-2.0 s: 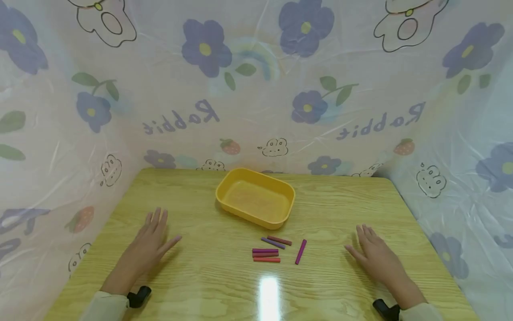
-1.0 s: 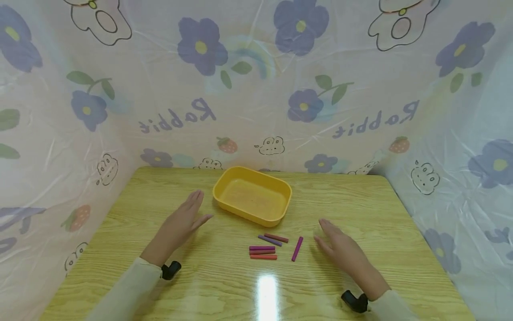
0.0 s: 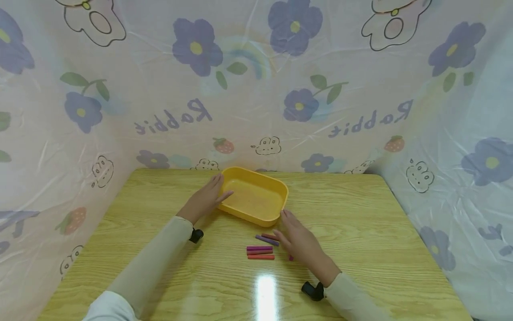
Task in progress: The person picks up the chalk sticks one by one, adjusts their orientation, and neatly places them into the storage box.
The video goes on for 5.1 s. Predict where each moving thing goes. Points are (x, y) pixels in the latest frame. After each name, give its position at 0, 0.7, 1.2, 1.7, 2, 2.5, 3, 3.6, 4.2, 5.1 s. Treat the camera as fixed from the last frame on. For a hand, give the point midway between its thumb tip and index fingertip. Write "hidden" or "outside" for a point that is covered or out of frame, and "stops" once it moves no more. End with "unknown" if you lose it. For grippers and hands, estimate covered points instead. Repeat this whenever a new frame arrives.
yellow plastic storage box: (250, 196) (249, 193) (250, 192) (243, 193) (240, 194) (236, 196) (230, 198) (223, 203) (219, 208) (211, 216)
left hand: (229, 185) (231, 175) (230, 174) (223, 176) (219, 177) (214, 180) (207, 183) (199, 188) (193, 194) unknown
right hand: (280, 223) (273, 221) (269, 222) (264, 223) (261, 223) (257, 226) (253, 228) (248, 232) (245, 235) (243, 241)

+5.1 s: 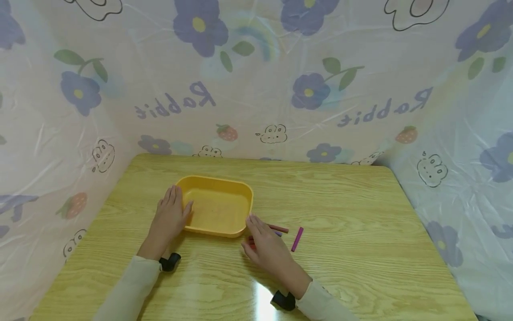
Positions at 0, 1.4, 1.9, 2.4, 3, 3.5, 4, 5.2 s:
yellow plastic storage box: (213, 207) (211, 218) (211, 222) stops
right hand: (246, 233) (249, 245) (250, 248) (250, 251) (271, 231) (283, 230) (280, 230) (274, 229)

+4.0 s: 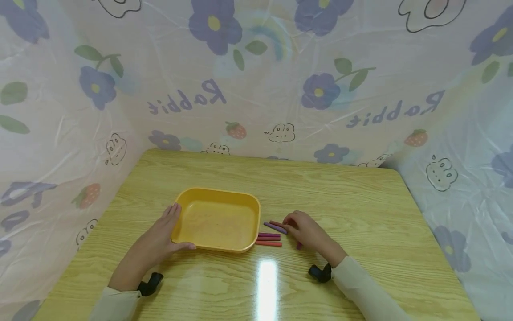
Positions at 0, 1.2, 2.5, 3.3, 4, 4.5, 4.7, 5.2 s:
reddish-brown chalk stick: (281, 225) (279, 224) (285, 204) (269, 209) (247, 213) (238, 214) (233, 214) (218, 212)
right hand: (286, 228) (281, 227) (287, 206) (269, 211) (247, 213) (237, 215) (233, 214) (216, 213)

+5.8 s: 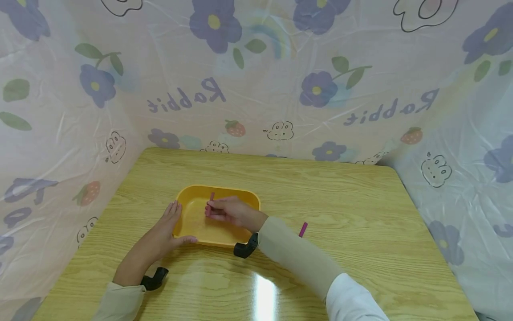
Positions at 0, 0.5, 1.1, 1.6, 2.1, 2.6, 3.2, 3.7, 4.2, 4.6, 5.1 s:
reddish-brown chalk stick: (210, 205) (207, 211) (207, 214) (208, 214) (208, 215) (207, 215) (187, 213) stops
right hand: (208, 206) (205, 212) (206, 215) (206, 216) (205, 217) (204, 217) (205, 217) (205, 217) (205, 216) (205, 212) (205, 209)

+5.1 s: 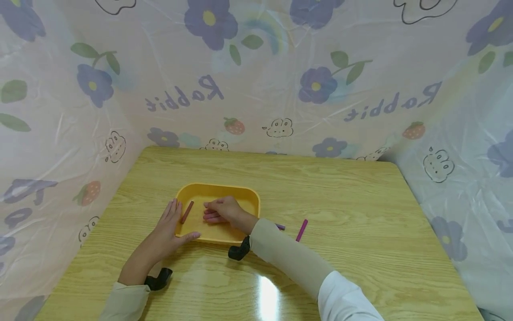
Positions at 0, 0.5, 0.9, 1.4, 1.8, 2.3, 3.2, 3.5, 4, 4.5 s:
violet chalk stick: (273, 225) (273, 225) (273, 225) (273, 225) (273, 225) (272, 224) (272, 223) (271, 224) (277, 212) (276, 203)
right hand: (205, 208) (216, 204) (242, 198) (267, 200) (272, 211) (271, 223) (271, 225) (271, 223) (276, 211) (277, 202)

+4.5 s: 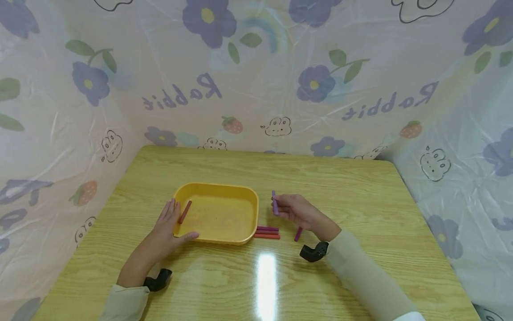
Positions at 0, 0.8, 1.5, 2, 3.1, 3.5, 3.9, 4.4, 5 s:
violet chalk stick: (275, 202) (264, 205) (265, 207) (253, 208) (221, 202) (210, 206) (206, 207) (204, 212) (206, 213)
right hand: (275, 201) (266, 205) (266, 206) (254, 205) (221, 200) (210, 203) (207, 205) (204, 210) (205, 212)

